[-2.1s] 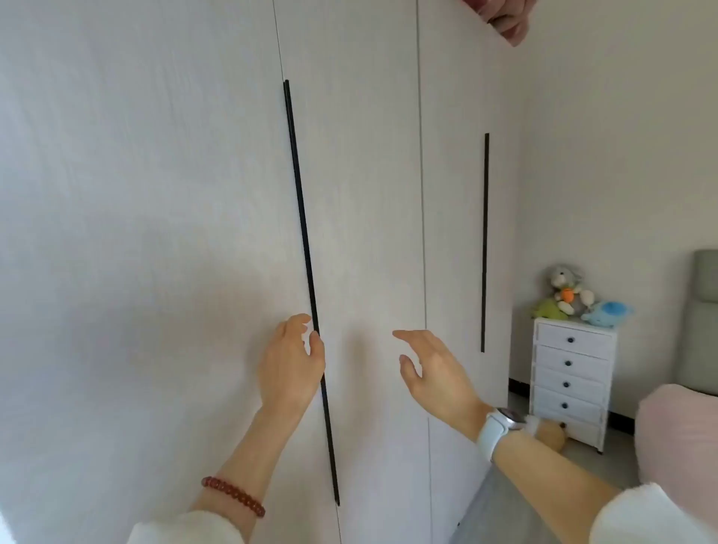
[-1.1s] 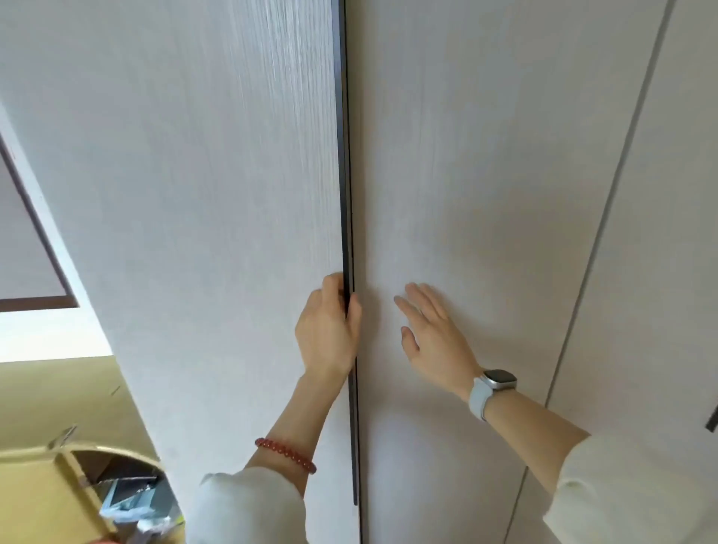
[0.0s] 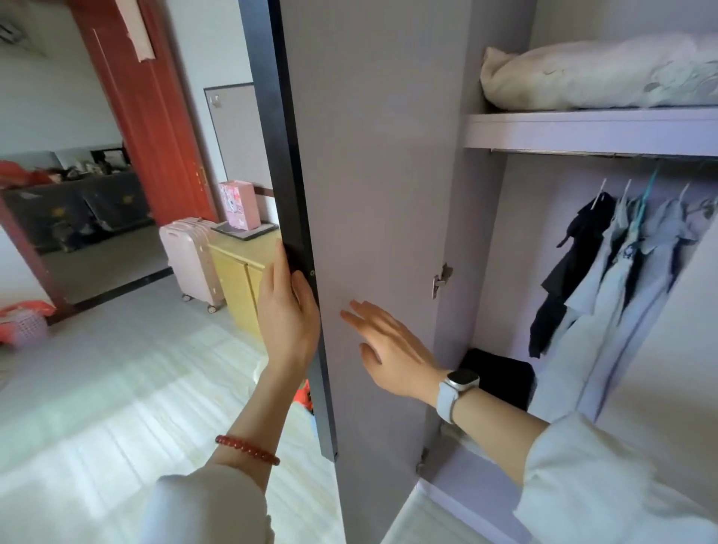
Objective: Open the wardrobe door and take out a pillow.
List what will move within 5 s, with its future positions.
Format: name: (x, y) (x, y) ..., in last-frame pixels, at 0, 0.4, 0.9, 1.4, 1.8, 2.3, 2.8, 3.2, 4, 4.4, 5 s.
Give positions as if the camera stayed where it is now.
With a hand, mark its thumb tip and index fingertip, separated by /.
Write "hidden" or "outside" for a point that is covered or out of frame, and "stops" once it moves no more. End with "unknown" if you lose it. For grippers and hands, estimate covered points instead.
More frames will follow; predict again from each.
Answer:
wardrobe door with black handle: (370, 247) (426, 42) stops
plain wardrobe door: (673, 359) (673, 359) outside outside hidden hidden outside stops
pink pillow with strawberry patch: (611, 76) (611, 76) (611, 76) (611, 76) (611, 76) (611, 76) (611, 76) (692, 57) (700, 65) (690, 73) (671, 115)
left hand: (293, 273)/(282, 235) (443, 288)/(445, 257) outside outside unknown
right hand: (366, 340)/(343, 306) (514, 314)/(495, 300) outside outside unknown

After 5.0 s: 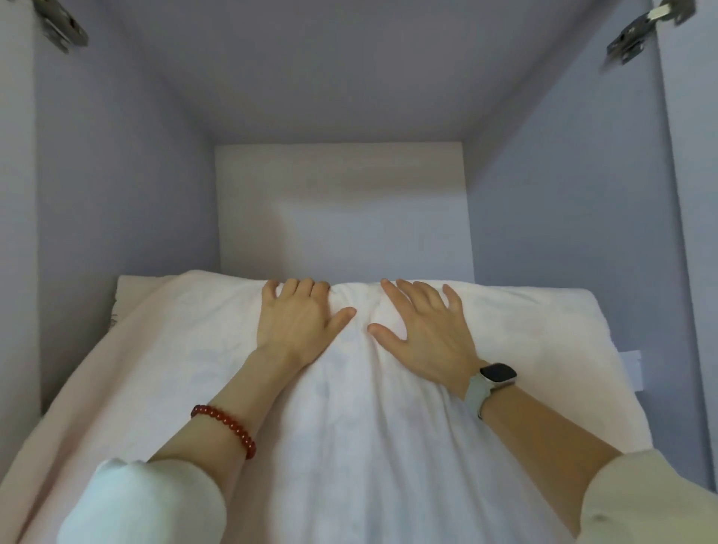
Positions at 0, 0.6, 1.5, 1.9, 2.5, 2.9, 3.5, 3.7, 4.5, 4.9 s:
wardrobe door with black handle: (17, 236) (17, 236) (17, 236) (17, 236) (17, 236) (17, 236) outside hidden outside outside
plain wardrobe door: (696, 168) (696, 168) outside outside outside stops
pink pillow with strawberry patch: (342, 404) outside hidden hidden hidden hidden hidden hidden hidden hidden
left hand: (347, 304)/(324, 284) (362, 452)/(346, 480) unknown
right hand: (370, 325)/(384, 277) (411, 503)/(447, 482) unknown

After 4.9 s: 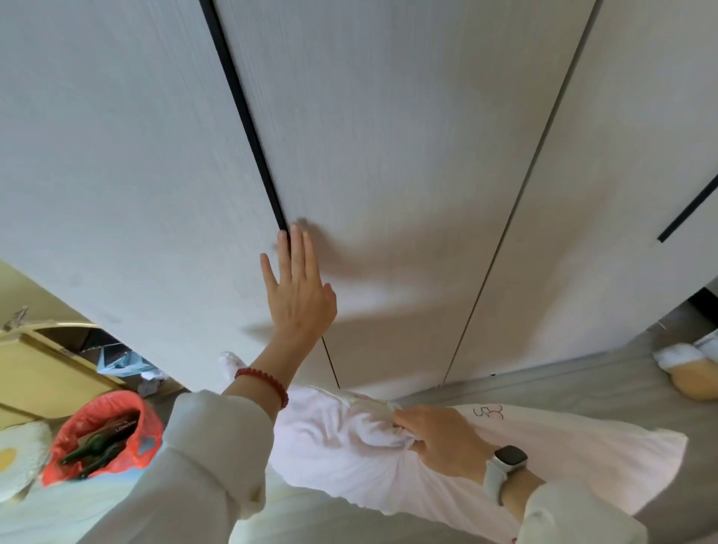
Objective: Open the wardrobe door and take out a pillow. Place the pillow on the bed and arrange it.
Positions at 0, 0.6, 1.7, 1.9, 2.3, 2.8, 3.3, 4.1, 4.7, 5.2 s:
wardrobe door with black handle: (135, 179) (136, 209) hidden hidden hidden hidden hidden hidden hidden hidden
pink pillow with strawberry patch: (449, 454) (411, 434) outside hidden hidden hidden hidden hidden hidden hidden
left hand: (320, 287)/(298, 235) (303, 345)/(296, 311) unknown
right hand: (404, 434)/(410, 435) (373, 417)/(366, 416) outside unknown

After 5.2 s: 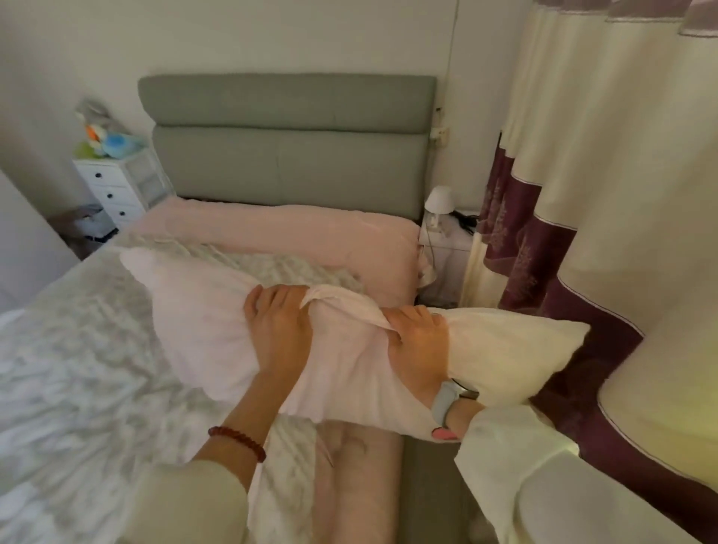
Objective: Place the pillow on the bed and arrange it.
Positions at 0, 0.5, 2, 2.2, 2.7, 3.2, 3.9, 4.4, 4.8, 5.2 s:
pink pillow with strawberry patch: (342, 353) (376, 231) (327, 214) (325, 221) (339, 221) (335, 230) (333, 218) (339, 216) (336, 225) (345, 220)
left hand: (292, 310)/(302, 298) (339, 184)/(344, 178) (339, 216)/(319, 225) (341, 221)/(320, 231) (351, 225)/(334, 230) (318, 224)/(302, 237) (326, 218)/(308, 229) (351, 221)/(332, 228) (356, 230)/(341, 230) (350, 231)/(337, 232)
right hand: (394, 332)/(383, 316) (400, 190)/(393, 183) (360, 195)/(359, 189) (352, 201)/(357, 193) (381, 200)/(382, 199) (341, 201)/(343, 195) (346, 197)/(348, 192) (374, 192)/(375, 194) (383, 204)/(388, 205) (367, 217)/(365, 218)

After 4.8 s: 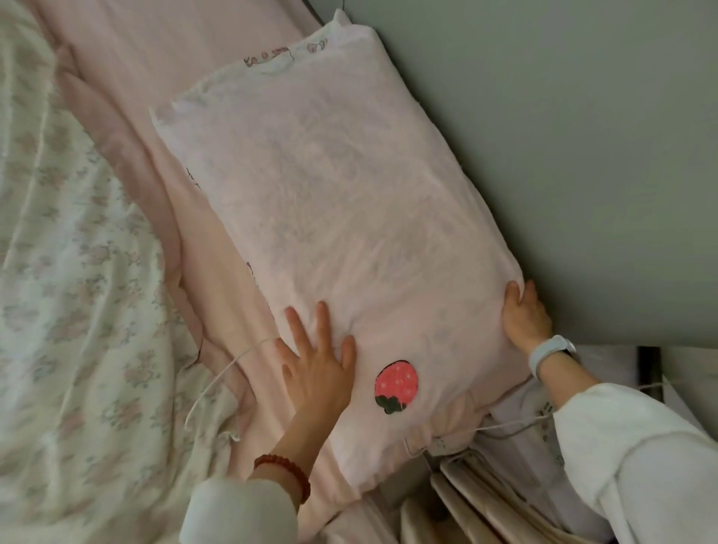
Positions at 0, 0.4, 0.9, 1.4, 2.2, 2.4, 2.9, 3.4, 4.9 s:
pink pillow with strawberry patch: (353, 241) (366, 264) stops
left hand: (349, 337)/(316, 301) (294, 371)/(274, 329) outside unknown
right hand: (511, 284)/(527, 281) (401, 336)/(408, 314) outside unknown

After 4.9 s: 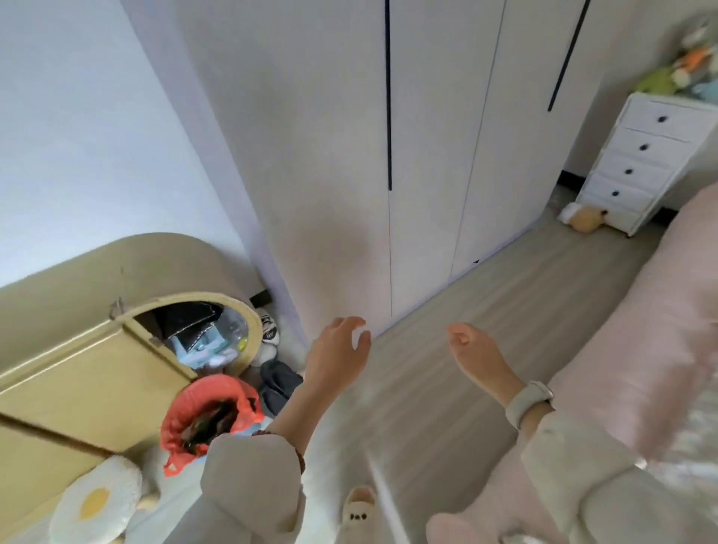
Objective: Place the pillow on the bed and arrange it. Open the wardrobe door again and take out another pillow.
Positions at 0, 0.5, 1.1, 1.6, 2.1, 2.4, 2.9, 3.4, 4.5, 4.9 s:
wardrobe door with black handle: (516, 123) (516, 123) (516, 123) outside outside outside (618, 19) outside outside hidden
plain wardrobe door: (578, 101) (578, 101) (578, 101) (578, 101) (578, 101) (578, 101) (578, 101) (578, 101) outside outside
left hand: (363, 330)/(363, 320) (523, 193)/(523, 193) (622, 64)/(622, 63) (590, 14)/(582, 11) (593, 8)/(590, 12) (632, 18)/(631, 22) (678, 39)/(666, 34) (661, 64)/(662, 44) outside outside
right hand: (450, 338)/(445, 333) (576, 233)/(566, 230) (656, 107)/(650, 110) (614, 14)/outside (607, 21)/(599, 1) (641, 33)/(629, 24) (658, 76)/(659, 57) (644, 59)/(638, 56) outside outside

